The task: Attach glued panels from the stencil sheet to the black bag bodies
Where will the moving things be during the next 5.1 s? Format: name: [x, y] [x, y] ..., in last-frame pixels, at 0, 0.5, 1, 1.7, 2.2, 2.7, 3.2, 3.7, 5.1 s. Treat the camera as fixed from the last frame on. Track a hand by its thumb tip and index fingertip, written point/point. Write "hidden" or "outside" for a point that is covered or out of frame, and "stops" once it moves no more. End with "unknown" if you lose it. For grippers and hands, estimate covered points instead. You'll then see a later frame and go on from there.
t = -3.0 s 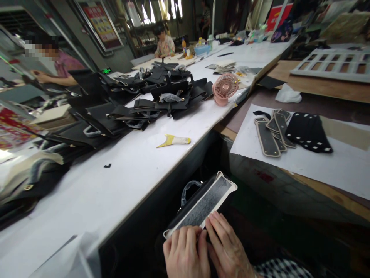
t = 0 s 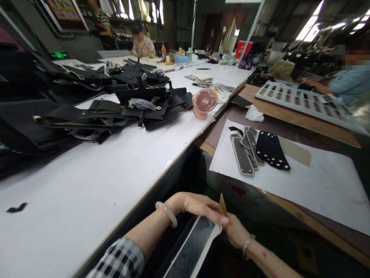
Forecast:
black handbag with white-edged glued panel: [192, 247] [193, 244] [195, 241] [192, 242] [182, 257] [192, 255] [196, 247] [197, 247] [198, 242]
yellow scraper with curved notch: [225, 214] [233, 239] [230, 237] [220, 238] [207, 244] [238, 228] [217, 210] hidden [212, 203]
left hand: [229, 223]/[226, 227] [218, 234]/[222, 203] [218, 230]/[214, 193] [217, 223]/[217, 187] [198, 206]/[204, 205] [201, 211]/[203, 205] [201, 211]/[207, 208] [201, 210]/[206, 223] [198, 213]/[204, 201]
right hand: [220, 216]/[221, 218] [230, 233]/[235, 240] [228, 231]/[233, 241] [221, 233]/[223, 244] [209, 233]/[204, 255] [227, 218]/[226, 245] [211, 205]/[201, 213] unknown

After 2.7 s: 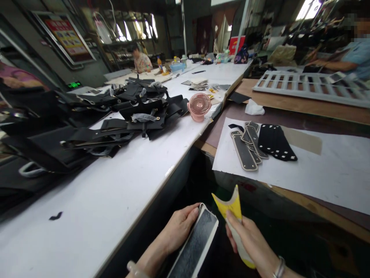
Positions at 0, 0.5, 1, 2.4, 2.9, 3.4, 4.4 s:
black handbag with white-edged glued panel: [194, 247] [198, 240] [198, 240] [198, 235] [196, 250] [188, 267] [191, 251]
yellow scraper with curved notch: [235, 220] [216, 207] hidden [212, 201] [220, 212] [226, 220] [212, 197]
left hand: [199, 208]/[204, 203] [200, 207]/[207, 206] [199, 207]/[207, 219] [197, 210]/[203, 198] [197, 210]/[206, 208] [201, 212]/[206, 204] [199, 211]/[208, 209]
right hand: [225, 213]/[227, 238] [210, 202]/[203, 211] unknown

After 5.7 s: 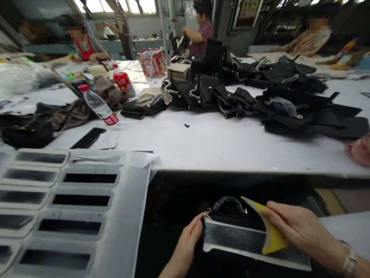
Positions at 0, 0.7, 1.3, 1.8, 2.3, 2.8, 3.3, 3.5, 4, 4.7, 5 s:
black handbag with white-edged glued panel: [249, 239] [227, 233] [223, 229] [221, 231] [223, 234] [222, 233] [225, 235] [227, 237] [229, 239] [227, 237] [225, 238]
yellow scraper with curved notch: hidden [205, 206] [201, 205] [202, 207] [204, 207] [205, 206] [209, 208] [211, 209] [213, 212] [211, 209] [214, 212]
left hand: [201, 218]/[210, 212] [199, 219]/[210, 221] [199, 219]/[209, 231] [200, 220]/[209, 231] [200, 222]/[210, 232] [191, 219]/[211, 227] [192, 218]/[209, 229] [192, 216]/[209, 225] [192, 213]/[206, 227] [193, 216]/[209, 235] [195, 217]/[208, 213]

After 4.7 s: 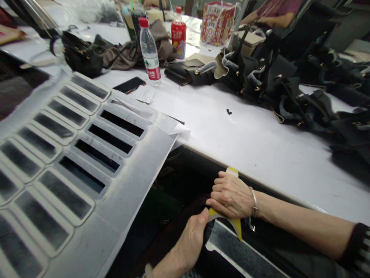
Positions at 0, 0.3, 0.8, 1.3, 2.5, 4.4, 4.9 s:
black handbag with white-edged glued panel: [240, 252] [238, 252] [243, 256] [249, 251] [258, 263] hidden [249, 261]
yellow scraper with curved notch: [229, 212] [231, 217] [234, 228] [245, 205] [226, 199] [207, 266] [208, 262]
left hand: [207, 207]/[216, 235] [209, 210]/[222, 213] [213, 219]/[218, 207] [219, 223]/[222, 211] [217, 222]/[227, 217] unknown
right hand: [208, 202]/[221, 205] [211, 206]/[223, 210] [218, 211]/[229, 219] [242, 198]/[238, 211] [221, 220]/[213, 209] [202, 251]/[182, 246] unknown

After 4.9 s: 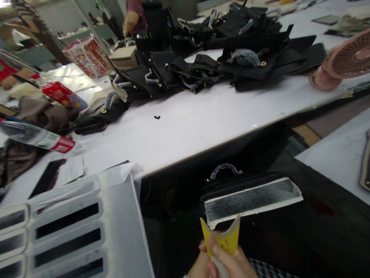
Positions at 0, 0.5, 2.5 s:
yellow scraper with curved notch: [221, 244] [220, 240] [222, 117]
left hand: [216, 245]/[217, 248] [186, 187]/[205, 183] [205, 219]/[198, 196]

